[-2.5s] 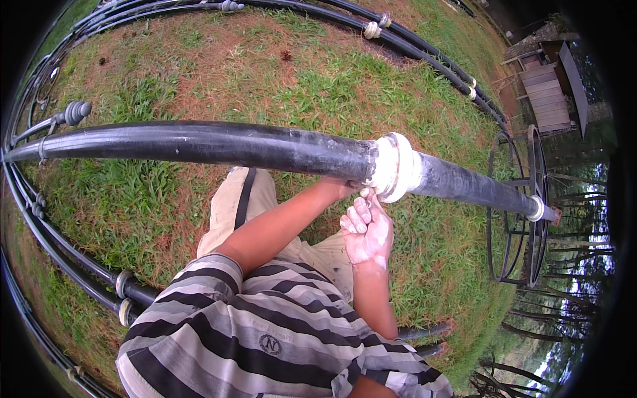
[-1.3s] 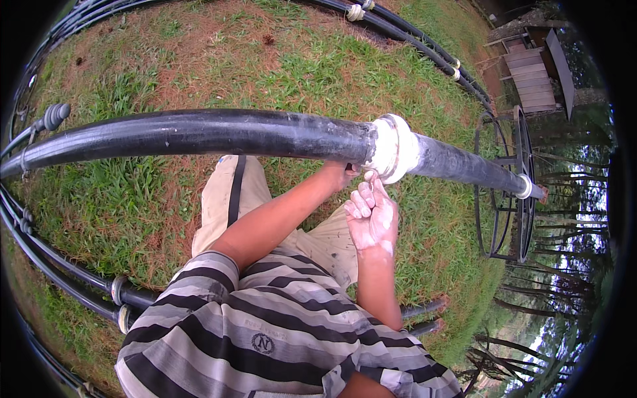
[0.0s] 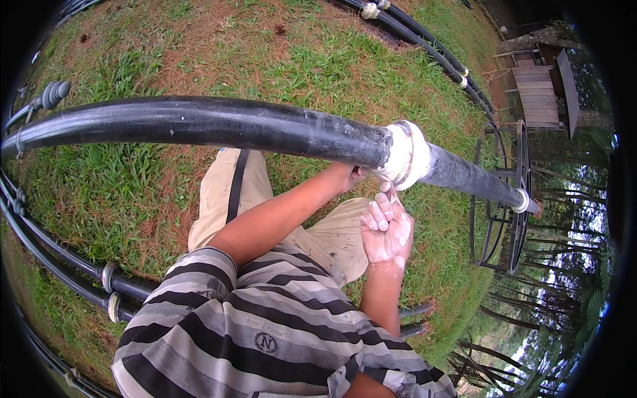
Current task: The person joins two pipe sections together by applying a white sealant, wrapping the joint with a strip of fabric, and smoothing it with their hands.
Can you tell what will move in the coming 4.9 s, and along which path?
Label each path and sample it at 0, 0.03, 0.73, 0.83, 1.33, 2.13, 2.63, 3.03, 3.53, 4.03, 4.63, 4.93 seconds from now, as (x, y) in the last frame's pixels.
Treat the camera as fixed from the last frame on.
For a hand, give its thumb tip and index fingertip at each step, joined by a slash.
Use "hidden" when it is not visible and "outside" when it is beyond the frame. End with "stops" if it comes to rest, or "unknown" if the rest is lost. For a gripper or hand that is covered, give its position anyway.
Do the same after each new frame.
reddish-pink sandpaper strip: (386, 186) (384, 185) (379, 182) (380, 184) (383, 188) (376, 186) (387, 196) (379, 179) (395, 200) (379, 203) (390, 193) (389, 182)
left hand: (367, 150)/(371, 151) (369, 149)/(371, 152) (379, 145)/(383, 145) (379, 147)/(382, 146) (381, 145)/(390, 143) (384, 138)/(402, 137) (385, 147)/(397, 145) (387, 137)/(399, 136) (386, 151)/(397, 150) (373, 162)/(385, 169) (376, 164)/(388, 174) (373, 160)/(384, 164)
right hand: (392, 193)/(388, 183) (388, 190)/(384, 180) (385, 191)/(379, 183) (388, 194)/(381, 187) (389, 194)/(382, 188) (387, 190)/(372, 189) (398, 199)/(382, 189) (390, 188)/(376, 178) (401, 210)/(396, 199) (391, 203)/(389, 193) (485, 160)/(481, 151) (434, 111)/(432, 123)

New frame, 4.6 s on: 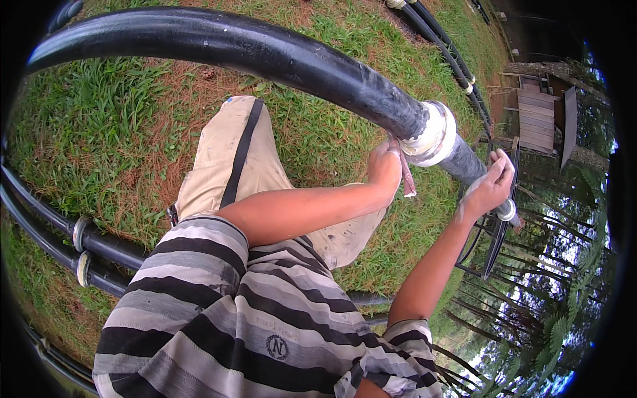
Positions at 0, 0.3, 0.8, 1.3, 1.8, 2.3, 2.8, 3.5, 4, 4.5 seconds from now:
reddish-pink sandpaper strip: (405, 171) (405, 161) (403, 157) (399, 159) (401, 167) (400, 167) (390, 160) (384, 124) (406, 135) (410, 140)
left hand: (395, 141)/(406, 152) (393, 136)/(403, 142) (393, 137)/(402, 147) (393, 144)/(398, 151) (391, 150)/(402, 164) (392, 151)/(401, 167) (388, 132)/(397, 149) (379, 159)/(384, 166) (400, 151)/(390, 153) (403, 145)/(392, 144)
right hand: (500, 159)/(496, 150) (456, 105)/(449, 117) (457, 111)/(450, 116) (455, 113)/(445, 119) (454, 118)/(445, 125) (457, 117)/(447, 124) (458, 120)/(448, 126) (461, 127)/(449, 135) (479, 131)/(470, 132) (478, 131)/(469, 133)

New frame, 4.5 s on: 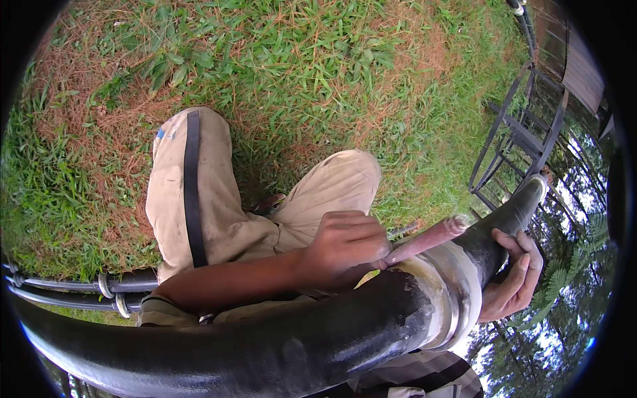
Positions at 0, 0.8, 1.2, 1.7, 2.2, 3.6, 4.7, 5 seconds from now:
reddish-pink sandpaper strip: (413, 246) (416, 182) (411, 174) (320, 190) (332, 221) (309, 241) (308, 247) (303, 283)
left hand: (394, 262)/(377, 251) (393, 231)/(396, 207) (388, 213)/(384, 184) (301, 166)/(304, 145) (330, 213)/(334, 197) (409, 385)/(437, 379) (465, 296)/(471, 230) (465, 292)/(472, 224)
right hand: (532, 257)/(524, 231) (534, 244)/(526, 218) (526, 243)/(518, 218) (505, 272)/(515, 261) (361, 213)/(337, 180) (382, 219)/(372, 191) (376, 247)/(372, 210) (370, 269)/(363, 254)

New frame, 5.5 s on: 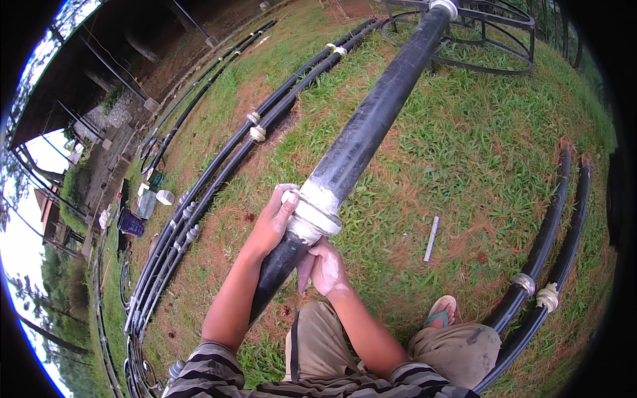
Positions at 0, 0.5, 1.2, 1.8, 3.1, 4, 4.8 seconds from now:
reddish-pink sandpaper strip: (306, 269) (310, 270) (309, 265) (309, 262) (296, 272) (322, 250) (317, 254)
left hand: (295, 198)/(297, 192) (293, 199)/(299, 191) (298, 194)/(300, 196) (288, 194)/(298, 191) (286, 198)/(292, 191) (312, 191)/(300, 187) (305, 191)/(297, 188)
right hand: (313, 250)/(303, 237) (312, 259)/(307, 253) (320, 241)/(321, 227) (306, 251)/(307, 252) (311, 251)/(305, 249) (329, 225)/(327, 221) (326, 231)/(326, 225)

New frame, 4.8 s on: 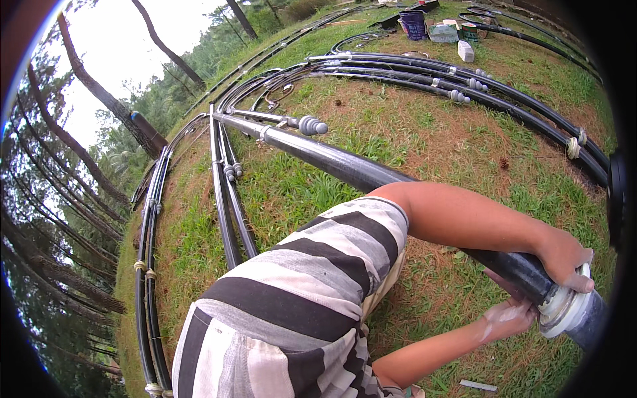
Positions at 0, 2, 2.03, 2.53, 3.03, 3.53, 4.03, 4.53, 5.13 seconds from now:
reddish-pink sandpaper strip: (508, 287) (520, 301) (520, 302) (514, 298) (512, 304) (512, 301) (519, 295) (508, 300) (510, 301)
left hand: (585, 293)/(578, 262) (582, 295)/(579, 264) (581, 295)/(578, 264) (582, 296)/(580, 270) (580, 295)/(580, 271) (575, 294)/(576, 271) stops
right hand: (532, 299)/(535, 294) (529, 303)/(533, 298) (528, 301)/(532, 296) (530, 303)/(535, 298) (528, 301)/(534, 296) (521, 296)/(527, 291) (518, 290)/(520, 284) (520, 300)/(521, 292) (521, 299)/(522, 291)

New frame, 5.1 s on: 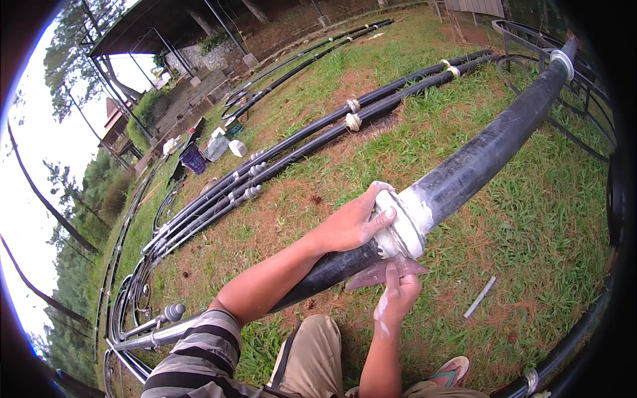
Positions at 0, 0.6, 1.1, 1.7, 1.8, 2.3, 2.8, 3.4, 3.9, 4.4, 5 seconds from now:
reddish-pink sandpaper strip: (386, 272) (372, 270) (371, 270) (370, 269) (381, 272) (387, 269) (391, 265) (401, 278) (383, 266) (384, 257) (385, 246)
left hand: (399, 213)/(395, 192) (397, 211)/(394, 192) (400, 209)/(397, 190) (395, 206)/(394, 192) (395, 208)/(395, 192) (394, 202)/(396, 189) (395, 204)/(397, 193) (394, 202)/(396, 189) (397, 204)/(396, 191) (396, 198)/(403, 192) (387, 184)/(401, 194)
right hand: (392, 260)/(386, 256) (387, 258)/(383, 253) (382, 252)/(380, 247) (384, 257)/(377, 266) (386, 262)/(378, 273) (366, 265)/(364, 262) (366, 274)/(355, 276) (392, 275)/(403, 264) (365, 273)/(380, 261) (364, 277)/(384, 254) (367, 270)/(370, 248)

